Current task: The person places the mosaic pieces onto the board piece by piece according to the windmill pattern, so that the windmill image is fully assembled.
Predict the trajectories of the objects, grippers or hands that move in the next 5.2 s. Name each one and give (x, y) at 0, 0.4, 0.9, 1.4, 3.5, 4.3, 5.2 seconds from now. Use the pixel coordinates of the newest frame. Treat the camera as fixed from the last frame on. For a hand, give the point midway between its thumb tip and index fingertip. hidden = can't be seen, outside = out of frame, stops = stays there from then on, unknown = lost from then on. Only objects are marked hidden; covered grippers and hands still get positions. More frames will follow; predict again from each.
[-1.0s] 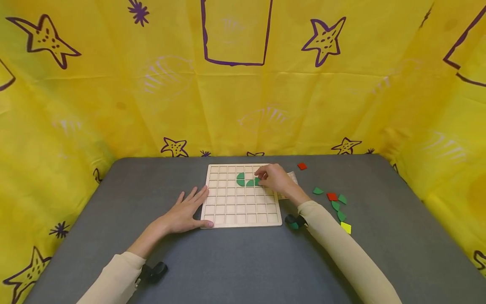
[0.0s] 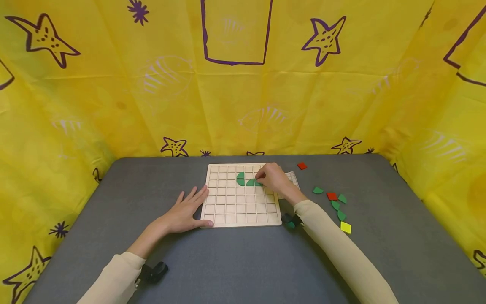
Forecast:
green quarter-circle mosaic piece: (318, 190) (318, 190) hidden hidden (318, 186) (314, 177) (298, 170)
right hand: (253, 182) (253, 182) (265, 173) (284, 173) (314, 188) (310, 180) (294, 169)

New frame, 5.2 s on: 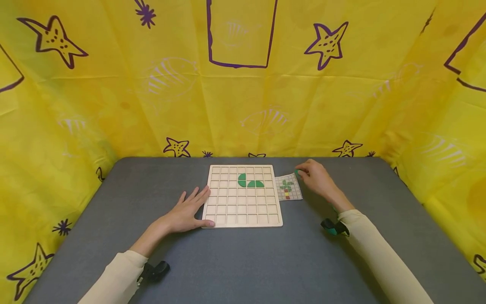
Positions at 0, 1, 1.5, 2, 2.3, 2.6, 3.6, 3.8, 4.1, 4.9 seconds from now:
green quarter-circle mosaic piece: (299, 172) (269, 181) (255, 186) (251, 191) stops
right hand: (295, 171) (267, 180) (253, 186) (247, 191) (247, 191) (247, 191) (262, 183) (273, 181) (289, 181) (328, 190)

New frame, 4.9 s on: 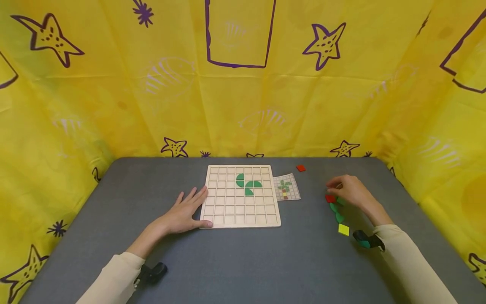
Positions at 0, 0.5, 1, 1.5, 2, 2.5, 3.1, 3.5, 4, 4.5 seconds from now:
green quarter-circle mosaic piece: (339, 201) (339, 201) (339, 197) (330, 191) (316, 191) (307, 189) (290, 187) (276, 190) (261, 196) (251, 199)
right hand: (326, 190) (336, 201) (337, 197) (327, 187) (314, 187) (305, 186) (287, 186) (274, 188) (258, 195) (249, 198)

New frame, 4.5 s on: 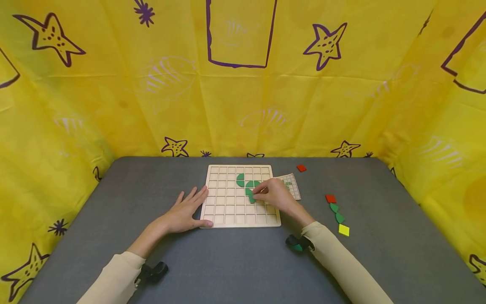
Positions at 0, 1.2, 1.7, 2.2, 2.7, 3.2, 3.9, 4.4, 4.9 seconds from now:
green quarter-circle mosaic piece: (334, 208) (334, 208) (334, 208) (334, 208) (334, 208) (334, 208) (332, 207) (331, 206) (326, 196)
right hand: (249, 198) (246, 199) (256, 194) (281, 190) (305, 192) (327, 200) (332, 210) (330, 209) (323, 198)

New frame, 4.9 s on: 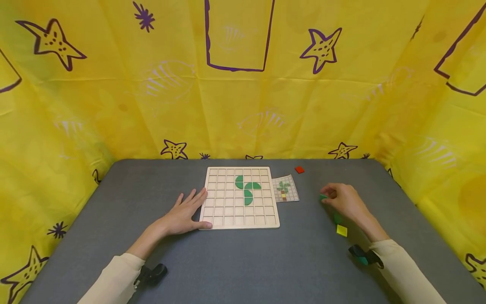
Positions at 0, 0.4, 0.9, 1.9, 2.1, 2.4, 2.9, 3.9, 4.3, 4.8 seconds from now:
green quarter-circle mosaic piece: (323, 197) (315, 191) (296, 184) (272, 182) (268, 182) (266, 178) (256, 180) (239, 190) stops
right hand: (321, 198) (313, 191) (294, 185) (269, 181) (265, 180) (262, 176) (252, 179) (235, 190) stops

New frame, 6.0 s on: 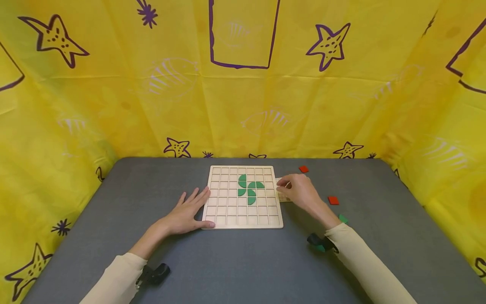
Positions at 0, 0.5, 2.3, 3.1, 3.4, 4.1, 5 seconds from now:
green quarter-circle mosaic piece: (343, 220) (343, 220) (324, 204) (291, 194) (279, 195) (262, 190) (235, 192)
right hand: (275, 189) (309, 194) (324, 205) (289, 197) (277, 195) (258, 190) (230, 192)

